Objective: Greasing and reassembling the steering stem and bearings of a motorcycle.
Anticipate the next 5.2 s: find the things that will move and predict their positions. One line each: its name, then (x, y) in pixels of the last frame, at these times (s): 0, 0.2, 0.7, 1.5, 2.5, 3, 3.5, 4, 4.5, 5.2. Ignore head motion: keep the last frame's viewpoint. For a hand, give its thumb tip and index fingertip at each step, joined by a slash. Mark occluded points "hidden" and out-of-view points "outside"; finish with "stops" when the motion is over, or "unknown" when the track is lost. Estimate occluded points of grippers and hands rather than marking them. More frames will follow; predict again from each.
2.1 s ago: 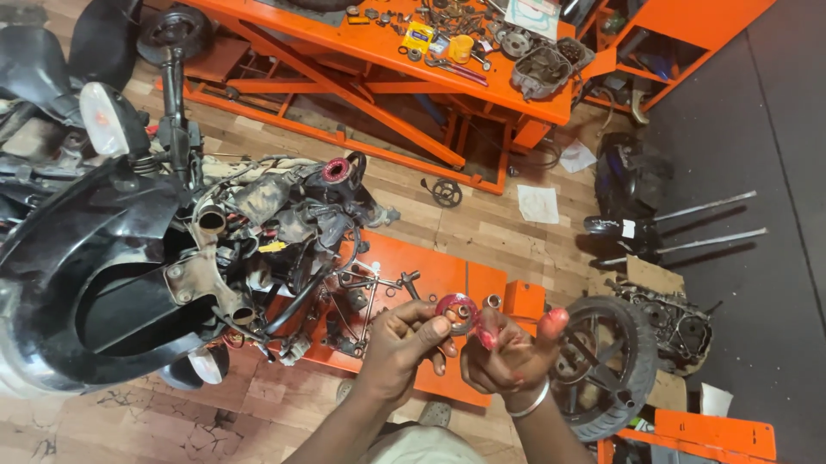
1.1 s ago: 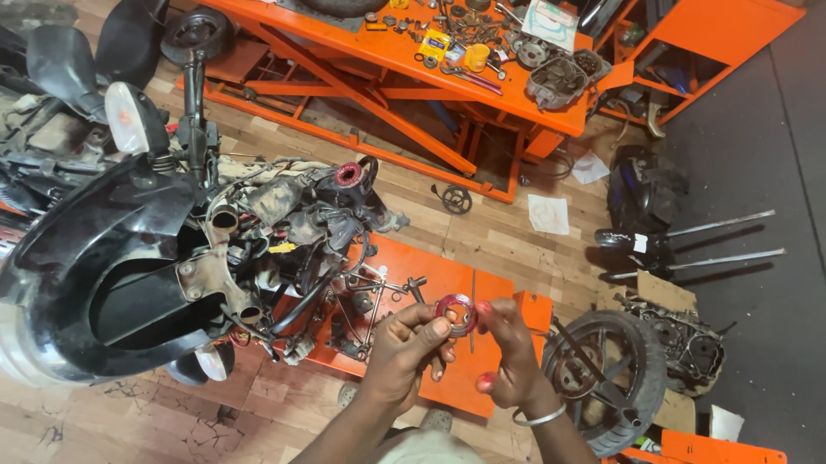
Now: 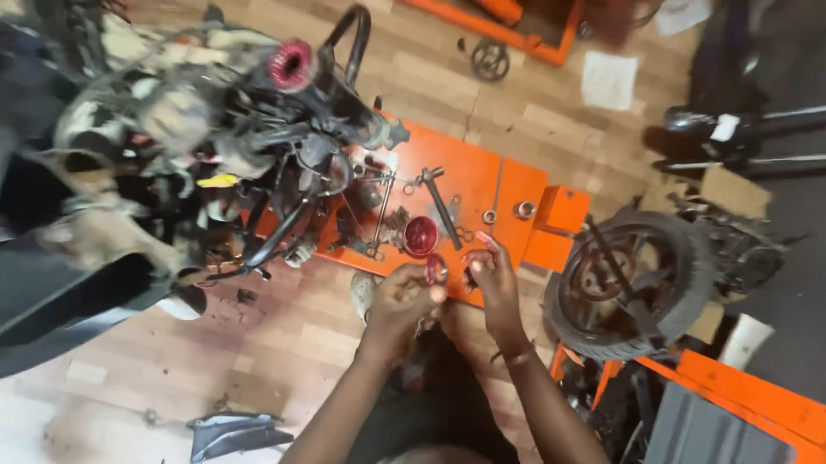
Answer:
greased bearing ring: (436, 269) (412, 276) (395, 362) (381, 362) (457, 419) (412, 458) (393, 463) (398, 462) (391, 460) (381, 419)
left hand: (437, 296)/(435, 286) (416, 296)/(409, 287) (365, 344)/(380, 347) (364, 375)/(379, 366) (411, 429)/(439, 438) outside outside outside outside (381, 457)/(381, 428)
right hand: (472, 270)/(478, 241) (455, 263)/(461, 250) (412, 269)/(400, 249) (404, 256)/(403, 244) outside/(504, 462) outside outside outside outside outside

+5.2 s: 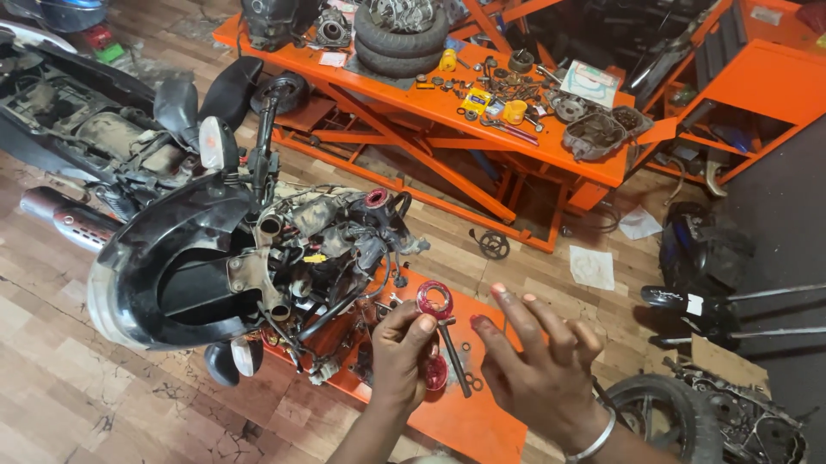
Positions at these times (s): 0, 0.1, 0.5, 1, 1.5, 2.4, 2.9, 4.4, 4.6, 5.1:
greased bearing ring: (434, 299) (436, 301) (443, 306) (376, 182) (404, 166) (401, 169) (401, 164) (373, 162) stops
left hand: (431, 319)/(432, 313) (428, 318)/(433, 317) (439, 321)/(443, 321) (386, 193)/(378, 191) (413, 189)/(410, 179) (409, 200)/(417, 183) (408, 198)/(419, 182) (349, 395)/(348, 376) (334, 402)/(334, 388) (348, 381)/(351, 370)
right hand: (488, 344)/(480, 318) (480, 348)/(476, 320) (451, 364)/(469, 319) (513, 405)/(524, 373) (513, 432)/(529, 409) (521, 463)/(539, 442) (513, 456)/(530, 440) (443, 159)/(413, 192) (451, 164)/(426, 180) (443, 192)/(432, 189)

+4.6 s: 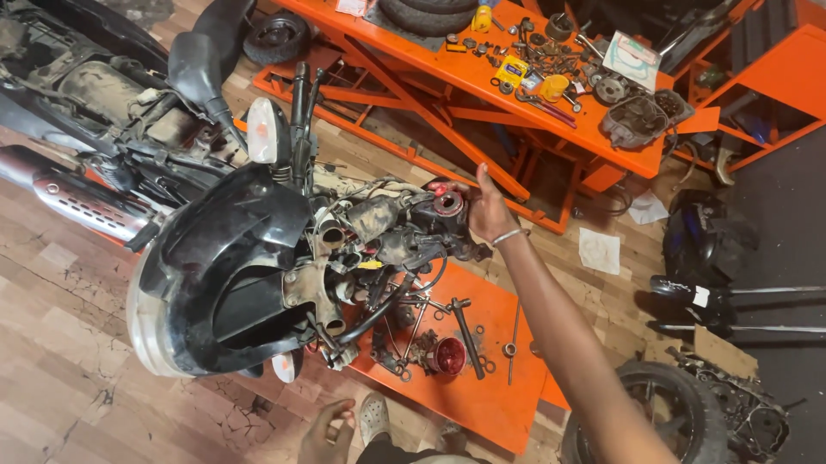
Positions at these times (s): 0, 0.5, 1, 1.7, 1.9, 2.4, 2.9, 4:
tub of red grease: (449, 354) (449, 354) (449, 354) (449, 354) (449, 354) (449, 354) (449, 354) (490, 325)
left hand: (353, 420)/(350, 403) (370, 403)/(372, 388) (373, 400)/(375, 386) (379, 402)/(381, 390) (380, 401)/(381, 389) (494, 403)/(489, 396) (476, 351)/(461, 325) (493, 356)/(475, 338)
right hand: (490, 163)/(457, 177) (493, 208)/(469, 193) (459, 218)/(455, 200) (447, 198)/(448, 193) (483, 186)/(479, 190) (519, 357)/(518, 337) (508, 355)/(507, 340) (532, 413)/(531, 394)

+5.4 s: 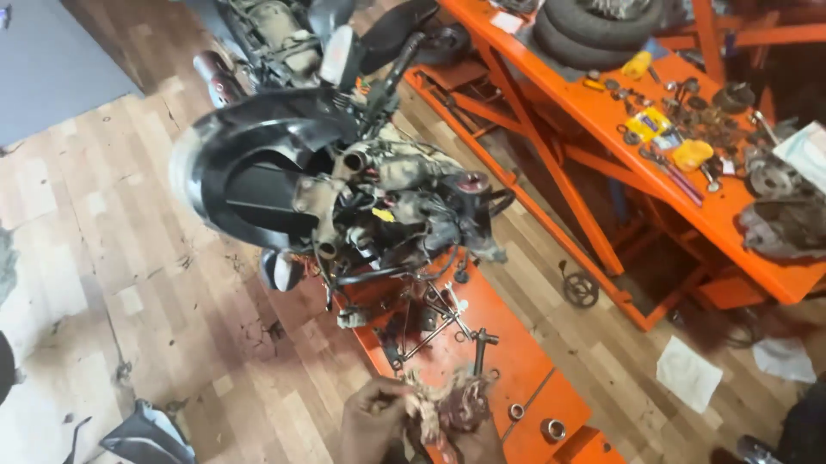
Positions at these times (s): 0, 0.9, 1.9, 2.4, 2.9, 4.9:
dirty beige rag: (445, 406) (404, 365) (594, 304) (565, 295) (525, 286) (541, 313)
left hand: (406, 400)/(405, 391) (354, 372)/(359, 340) (651, 255)/(624, 254) (652, 252)/(639, 259) (576, 282)/(598, 274) unknown
right hand: (425, 416)/(423, 410) (356, 415)/(361, 364) (636, 266)/(621, 279) (598, 285)/(599, 293) (651, 284)/(592, 257) (591, 275)/(583, 282)

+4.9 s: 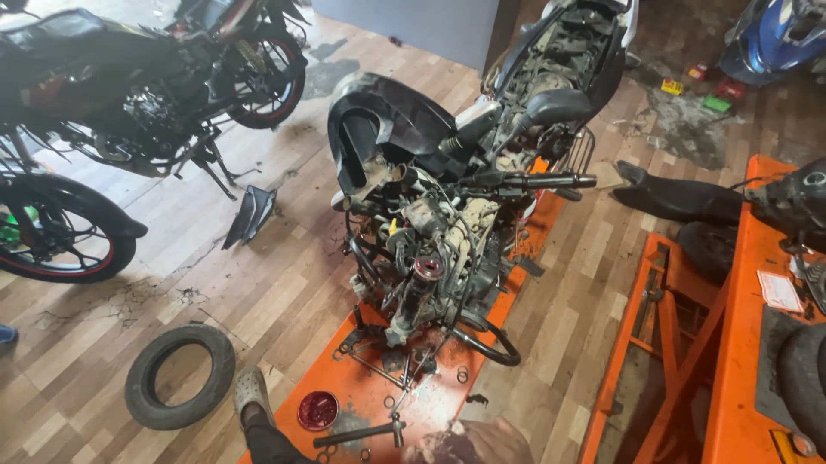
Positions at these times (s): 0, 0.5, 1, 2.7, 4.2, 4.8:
dirty beige rag: (445, 446) (464, 445) (482, 436) (483, 428) (493, 423) (524, 435)
right hand: (482, 449)/(471, 442) (493, 432)/(471, 423) (499, 454)/(494, 440) (480, 461)/(480, 450) (493, 426)/(483, 407) (494, 430)/(494, 403)

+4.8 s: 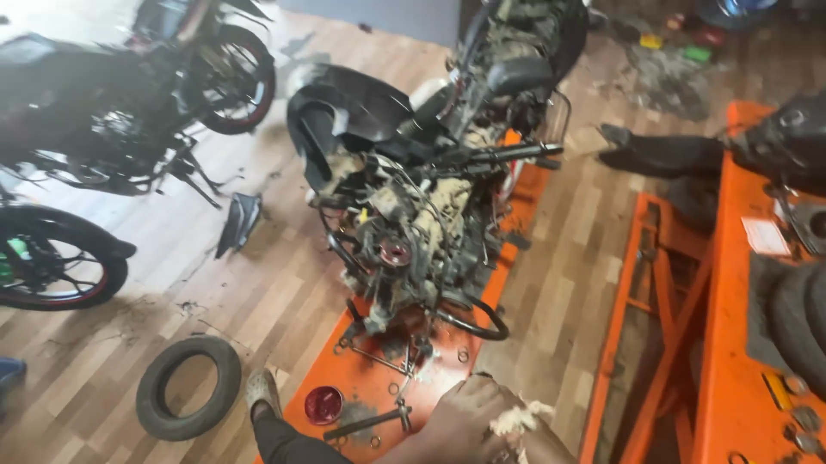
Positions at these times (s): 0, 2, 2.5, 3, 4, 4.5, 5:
dirty beige rag: (519, 423) (398, 392) hidden hidden (379, 363) (379, 354) (403, 389)
grey metal bearing cap: hidden (746, 428) (725, 437) (626, 395) (436, 354) (444, 371) (434, 375)
left hand: (506, 433)/(512, 401) (407, 386)/(409, 382) unknown
right hand: (489, 420)/(488, 392) (523, 388)/(524, 366) (690, 444)/(706, 444) (620, 431)/(600, 413) (482, 372)/(464, 380) (487, 386)/(458, 387) (489, 398)/(469, 410)

